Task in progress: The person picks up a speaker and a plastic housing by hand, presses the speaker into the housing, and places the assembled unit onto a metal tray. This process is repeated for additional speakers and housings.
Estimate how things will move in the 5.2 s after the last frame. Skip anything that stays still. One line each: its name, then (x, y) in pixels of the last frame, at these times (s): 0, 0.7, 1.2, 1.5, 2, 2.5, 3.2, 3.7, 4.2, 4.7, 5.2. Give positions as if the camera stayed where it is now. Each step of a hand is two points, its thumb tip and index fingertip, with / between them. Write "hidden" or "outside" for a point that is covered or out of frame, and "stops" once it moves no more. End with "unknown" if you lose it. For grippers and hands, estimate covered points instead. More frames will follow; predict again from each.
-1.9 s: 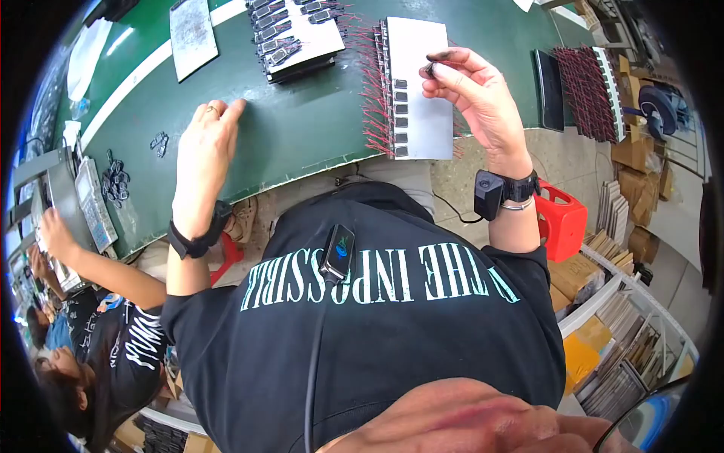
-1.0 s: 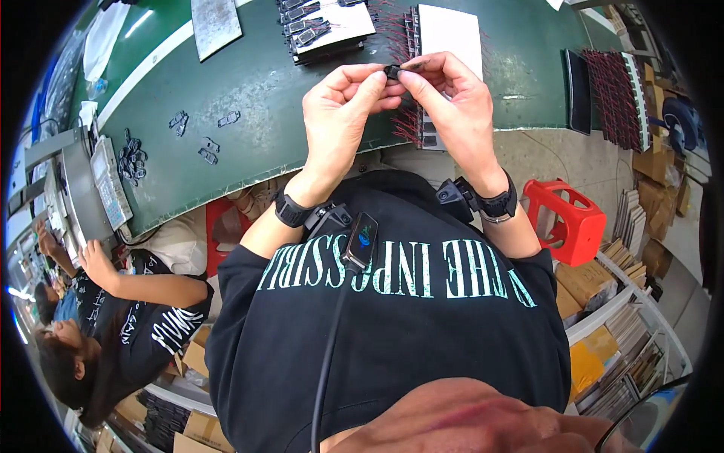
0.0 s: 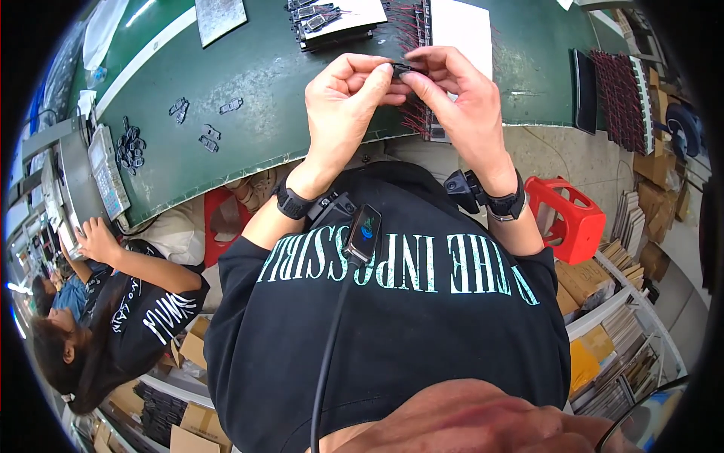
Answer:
small wired speaker: (399, 70) (406, 75) (406, 68) (401, 68) (400, 69) (404, 70) (406, 73) (461, 192) (449, 167) (409, 88) (326, 17)
black plastic housing: (400, 68) (407, 74) (408, 67) (406, 59) (405, 67) (404, 69) (406, 72) (461, 192) (449, 167) (413, 90) (328, 17)
left hand: (387, 70)/(388, 64) (391, 68)/(392, 67) (391, 61)/(390, 61) (388, 53)/(388, 56) (385, 64)/(387, 64) (392, 67)/(394, 65) (395, 70)/(399, 68) (450, 192)/(447, 185) (440, 174)/(437, 167) (394, 81)/(395, 80) (313, 17)/(315, 18)
right hand: (413, 79)/(411, 65) (425, 75)/(427, 61) (426, 86)/(431, 67) (423, 89)/(433, 72) (419, 90)/(423, 78) (423, 79)/(421, 65) (421, 77)/(419, 67) (469, 199)/(468, 188) (455, 173)/(458, 155) (437, 82)/(418, 64) (525, 176)/(520, 165)

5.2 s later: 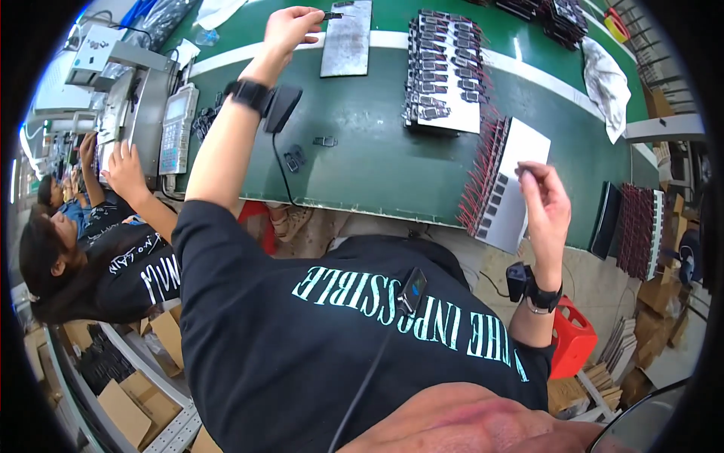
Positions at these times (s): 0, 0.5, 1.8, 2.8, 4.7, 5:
small wired speaker: (330, 16) (273, 7) hidden hidden hidden hidden
black plastic housing: (333, 16) (276, 6) hidden hidden hidden hidden
small wired speaker: (502, 179) (494, 154) (555, 76) (536, 59) (474, 58) (475, 61)
black plastic housing: (325, 140) (325, 140) outside (398, 39) (467, 66) (469, 69)
left hand: (318, 15)/(319, 16) (267, 13)/(262, 14) outside (407, 31)/(418, 14) (462, 61)/(478, 40) (469, 65)/(485, 45)
right hand: (526, 176)/(521, 165) (501, 160)/(497, 152) (560, 78)/(558, 66) (554, 62)/(536, 40) (495, 55)/(492, 49) (490, 59)/(489, 51)

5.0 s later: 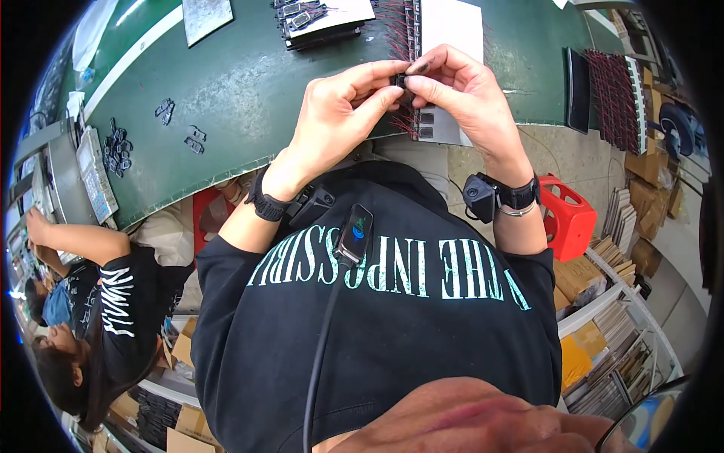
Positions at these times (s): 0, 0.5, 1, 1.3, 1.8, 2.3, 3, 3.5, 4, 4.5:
small wired speaker: (400, 80) (397, 80) (387, 38) outside outside outside stops
black plastic housing: (398, 80) (396, 81) (387, 38) outside outside outside stops
small wired speaker: (430, 70) (430, 70) (430, 70) (430, 70) (419, 69) (428, 76) (464, 62) (439, 79) (439, 83) (431, 89)
black plastic housing: (193, 145) (193, 145) (193, 145) (193, 145) (193, 145) (198, 138) (212, 126) (429, 75) (427, 81) (429, 88)
left hand: (396, 94)/(404, 65) (390, 87)/(398, 70) (376, 48)/(371, 35) (371, 69)/(367, 58) (270, 100)/(264, 93) (209, 138)/(200, 135) (220, 128)/(212, 118) (411, 88)/(423, 61) (420, 98)/(428, 67) (421, 95)/(431, 71)
right hand: (412, 83)/(409, 72) (403, 92)/(408, 79) (400, 45)/(400, 31) outside (434, 74)/(428, 57) (438, 79)/(434, 64) (472, 63)/(465, 52) (452, 83)/(441, 74) (453, 93)/(449, 78) (446, 91)/(442, 82)

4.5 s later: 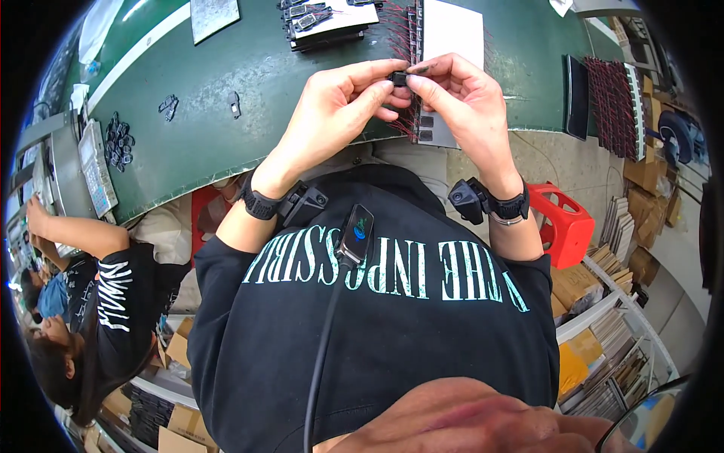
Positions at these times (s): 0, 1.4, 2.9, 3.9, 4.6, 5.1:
small wired speaker: (399, 78) (368, 76) (319, 7) (334, 10) stops
black plastic housing: (397, 78) (366, 75) (318, 5) (337, 10) stops
small wired speaker: hidden hidden (407, 93) (467, 70) (433, 100) (416, 75)
black plastic housing: (234, 104) (234, 104) (234, 104) (245, 94) (424, 106) (405, 76)
left hand: (388, 85)/(401, 62) (364, 82)/(374, 65) (326, 17)/(319, 4) (242, 100)/(231, 97) (403, 105)/(421, 89) (395, 87)/(401, 60)
right hand: (414, 79)/(411, 71) (386, 78)/(386, 68) (413, 90)/(413, 76) (469, 72)/(463, 59) (452, 93)/(430, 84) (433, 80)/(426, 65)

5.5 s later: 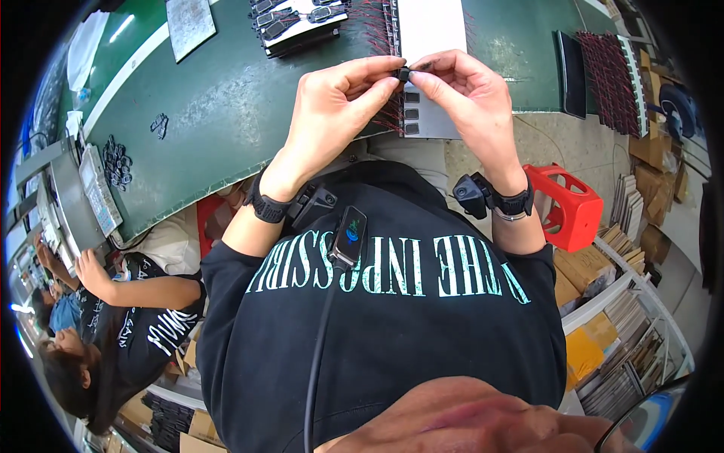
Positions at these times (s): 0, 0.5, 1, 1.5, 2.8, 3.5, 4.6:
small wired speaker: (404, 74) (410, 79) (419, 1) (447, 17) stops
black plastic housing: (402, 74) (409, 79) (422, 1) (450, 17) stops
pile of black plastic housings: (116, 164) (116, 164) (116, 164) (116, 164) (251, 89) (228, 112) (244, 110)
small wired speaker: (412, 99) (412, 99) (412, 99) (412, 99) (442, 130) (443, 112) (438, 106)
left hand: (391, 84)/(397, 62) (397, 86)/(403, 64) (389, 73)/(386, 42) (316, 105)/(315, 89) (266, 94)/(257, 69) (303, 92)/(302, 78) (385, 106)/(386, 82)
right hand: (419, 77)/(416, 68) (420, 80)/(417, 68) (429, 8)/outside (472, 5)/outside (458, 120)/(455, 108) (456, 115)/(449, 94) (437, 108)/(431, 95)

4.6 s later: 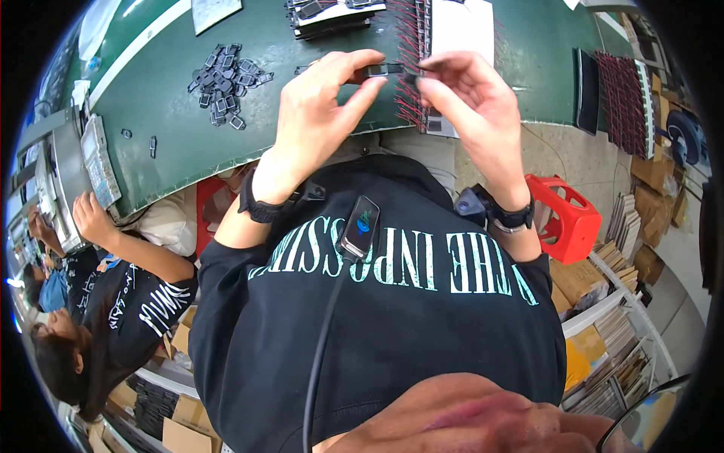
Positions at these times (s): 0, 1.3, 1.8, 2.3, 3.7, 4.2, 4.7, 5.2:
small wired speaker: (423, 74) (407, 83) (414, 86) (447, 11) (484, 28) stops
black plastic housing: (382, 70) (405, 83) (413, 86) (449, 12) (487, 30) stops
small wired speaker: (416, 109) (416, 109) (416, 109) (416, 109) (455, 130) (474, 118) (452, 72) (445, 76)
black plastic housing: (303, 70) (303, 70) (303, 70) (303, 70) (380, 75) (409, 82) (439, 67) (435, 71)
left hand: (373, 84)/(374, 59) (399, 98)/(394, 75) (409, 101)/(409, 72) (392, 106)/(401, 81) (371, 73)/(381, 54) (391, 76)/(394, 58) (423, 70)/(426, 53) (419, 74)/(424, 61)
right hand: (427, 86)/(422, 71) (415, 88)/(415, 78) (426, 85)/(424, 62) (455, 13)/(457, 3) (457, 130)/(451, 112) (470, 123)/(469, 105) (454, 72)/(450, 57) (448, 75)/(445, 63)

